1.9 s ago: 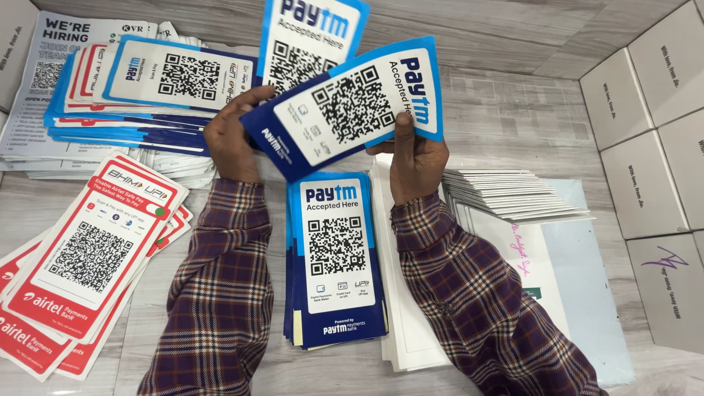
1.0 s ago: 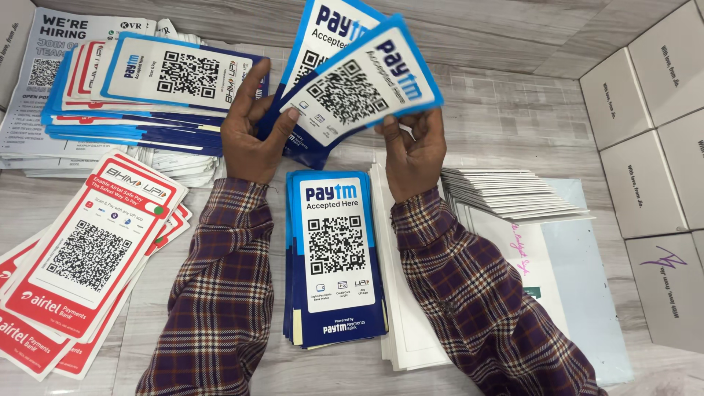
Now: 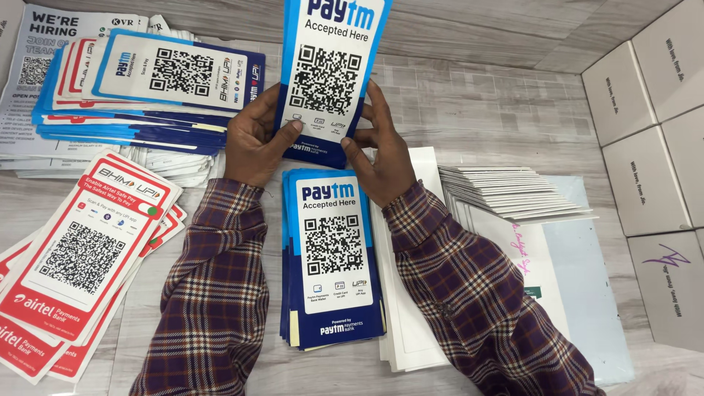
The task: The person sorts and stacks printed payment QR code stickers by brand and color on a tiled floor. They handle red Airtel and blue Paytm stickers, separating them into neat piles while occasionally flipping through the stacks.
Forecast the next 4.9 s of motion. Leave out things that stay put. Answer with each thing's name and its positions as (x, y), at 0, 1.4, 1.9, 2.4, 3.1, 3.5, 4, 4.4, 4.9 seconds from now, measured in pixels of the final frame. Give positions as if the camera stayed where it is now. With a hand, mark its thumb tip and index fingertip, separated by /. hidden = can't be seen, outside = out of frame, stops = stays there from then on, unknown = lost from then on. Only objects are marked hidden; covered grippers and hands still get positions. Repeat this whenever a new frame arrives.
blue Paytm QR sticker: (328, 79) (326, 187) (331, 225) (331, 241) stops
blue Paytm BHIM UPI sticker: (179, 72) (179, 72) (179, 72) (207, 73) (232, 78) (241, 81) (265, 78) (332, 75) (353, 69)
blue Paytm sticker with yellow strip: hidden hidden hidden hidden (169, 52) (175, 53) (225, 81) (225, 81) (239, 83)
left hand: (300, 122)/(290, 83) (325, 156)/(321, 138) (267, 106)/(264, 96) (275, 117)/(258, 99) (297, 126)/(274, 88) (293, 123)/(285, 99) (282, 108)/(282, 95) (332, 144)/(340, 135) (294, 123)/(263, 99)
right hand: (346, 139)/(375, 79) (351, 136)/(366, 92) (344, 162)/(334, 139) (339, 169)/(329, 151) (332, 165)/(330, 144) (333, 162)/(330, 139) (353, 131)/(359, 105) (400, 105)/(389, 91) (384, 113)/(399, 87)

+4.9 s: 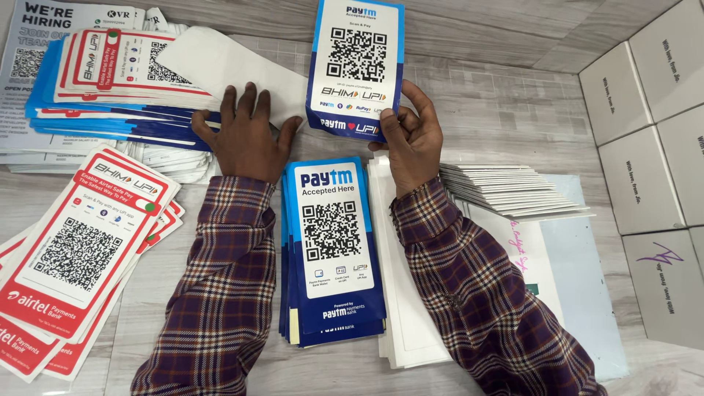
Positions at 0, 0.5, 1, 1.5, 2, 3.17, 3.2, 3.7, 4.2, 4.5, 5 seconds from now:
blue Paytm BHIM UPI sticker: (355, 64) (367, 64) (346, 68) (358, 81) (347, 118) (368, 72) (369, 72) (357, 74) (326, 101) (309, 140) (319, 168)
blue Paytm sticker with yellow strip: (239, 77) (261, 73) (255, 63) (252, 60) (340, 60) (322, 55) (324, 55) (319, 72) (328, 131) (324, 172) (320, 205)
left hand: (294, 119)/(262, 94) (229, 90)/(223, 84) (207, 80)/(218, 69) (202, 82)/(159, 55) (284, 107)/(268, 69) (295, 103)/(302, 100) (297, 104)/(305, 100) (293, 103)/(266, 59) (300, 137)/(303, 105) (287, 111)/(291, 83) (311, 126)/(310, 93)
right hand: (385, 110)/(400, 84) (394, 109)/(412, 82) (372, 121)/(363, 107) (373, 120)/(370, 108) (351, 131)/(359, 101) (347, 133)/(365, 82) (346, 133)/(364, 82) (347, 142)/(356, 91) (353, 128)/(387, 75) (337, 147)/(355, 93) (341, 143)/(351, 100)

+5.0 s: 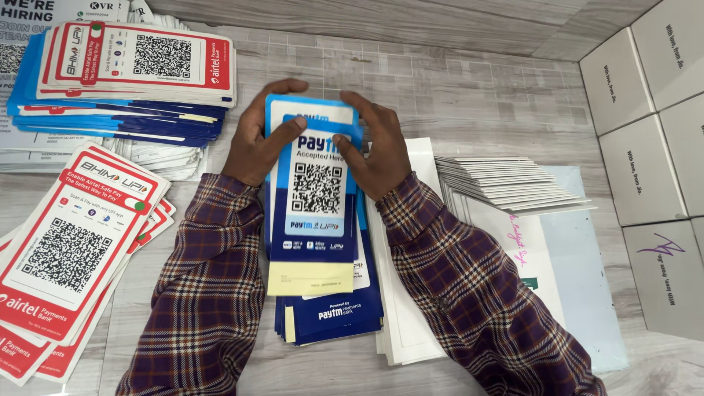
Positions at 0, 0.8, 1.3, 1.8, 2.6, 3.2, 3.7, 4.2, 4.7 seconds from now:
blue Paytm sticker with yellow strip: (315, 204) (319, 220) (320, 232) stops
bunch of red Airtel QR stickers: (142, 57) (142, 57) (142, 57) (177, 58) (241, 71) (291, 66) (319, 68) (323, 61) (328, 68)
left hand: (304, 123)/(302, 88) (321, 146)/(318, 133) (275, 110)/(276, 100) (253, 106)/(248, 94) (273, 104)/(238, 69) (273, 110)/(244, 76) (263, 107)/(249, 59) (269, 104)/(230, 61) (265, 110)/(249, 64)
right hand: (335, 139)/(345, 95) (345, 134)/(334, 119) (333, 149)/(324, 133) (328, 146)/(323, 129) (330, 145)/(323, 127) (329, 143)/(324, 127) (352, 124)/(353, 103) (367, 86)/(408, 49) (367, 98)/(387, 68)

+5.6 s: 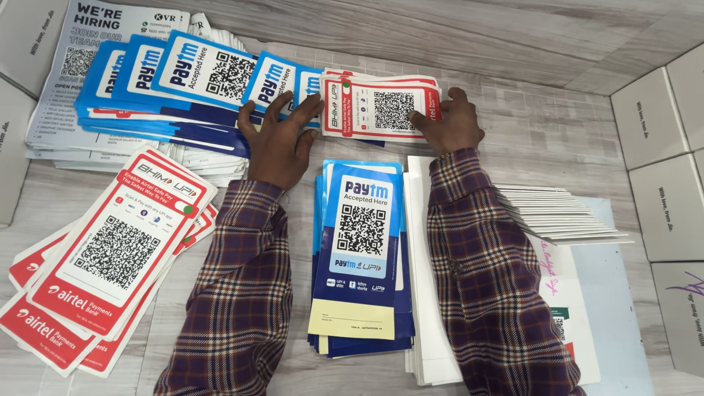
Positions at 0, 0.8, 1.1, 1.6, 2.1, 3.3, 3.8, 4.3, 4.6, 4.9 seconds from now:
bunch of red Airtel QR stickers: (383, 107) (409, 96) (392, 110) (402, 103) (425, 77) (396, 102) (400, 90) (416, 62) (386, 67) (374, 70)
left hand: (315, 133)/(317, 97) (313, 133)/(313, 91) (315, 135)/(316, 108) (314, 138)/(331, 113) (322, 139)/(328, 112) (330, 139)/(331, 117) (328, 138)/(328, 117) (306, 122)/(292, 97) (340, 125)/(313, 89) (323, 111)/(305, 77)
right hand: (411, 118)/(450, 95) (444, 92)/(453, 81) (422, 110)/(439, 98) (431, 98)/(447, 87) (450, 86)/(469, 76) (419, 109)/(449, 95) (426, 92)/(449, 77) (445, 71)/(469, 57) (422, 81)/(436, 64) (404, 88)/(432, 62)

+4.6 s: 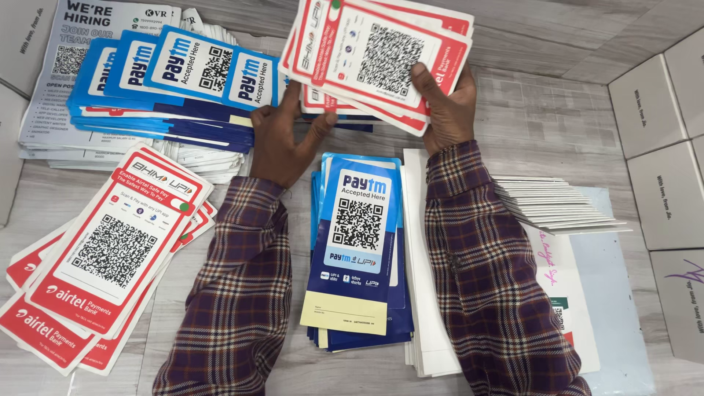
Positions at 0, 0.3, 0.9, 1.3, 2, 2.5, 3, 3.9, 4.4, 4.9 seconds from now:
bunch of red Airtel QR stickers: (380, 57) (368, 60) (365, 76) (362, 87) (355, 74) (345, 63) (341, 68) (134, 210) (124, 236) (124, 236)
left hand: (334, 118)/(305, 80) (316, 103)/(297, 68) (303, 99)/(274, 65) (311, 108)/(286, 96) (302, 105)/(279, 96) (299, 94)/(270, 69) (271, 81)/(284, 77) (334, 133)/(321, 128) (325, 139)/(313, 120) (332, 131)/(312, 109)
right hand: (417, 70)/(431, 53) (398, 78)/(426, 50) (396, 84)/(423, 44) (395, 90)/(411, 60) (400, 79)/(409, 57) (401, 66)/(409, 53) (405, 65)/(419, 35) (152, 180)/(153, 147) (260, 111)/(239, 92) (346, 133)/(360, 85)

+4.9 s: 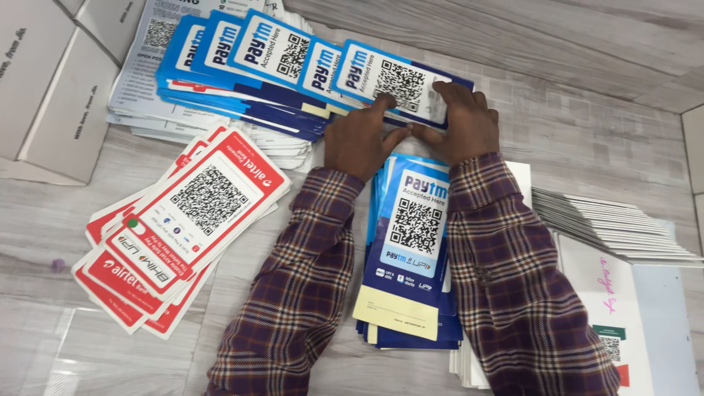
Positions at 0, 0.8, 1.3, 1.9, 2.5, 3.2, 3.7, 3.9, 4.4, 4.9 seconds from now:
thin bunch of red Airtel QR stickers: hidden (407, 85) (407, 85) (409, 88) (382, 79) (318, 61) (348, 61) (383, 67) (373, 62) (389, 65)
blue Paytm QR sticker: (405, 85) (420, 72) (419, 67) (413, 70) (404, 67) (412, 72) (422, 70) (429, 64) (427, 59) (437, 67)
left hand: (411, 130)/(393, 106) (389, 114)/(377, 91) (384, 113)/(362, 75) (383, 107)/(369, 73) (356, 77)/(338, 64) (275, 90)/(251, 74) (301, 90)/(278, 66) (350, 100)/(344, 79) (337, 96)/(325, 70) (359, 100)/(358, 74)
right hand: (415, 133)/(438, 88) (435, 95)/(440, 100) (441, 100)/(444, 97) (440, 102)/(439, 96) (423, 113)/(429, 98) (420, 115)/(425, 92) (412, 115)/(414, 113) (411, 124)/(411, 109) (422, 103)/(446, 54) (418, 110)/(436, 60)

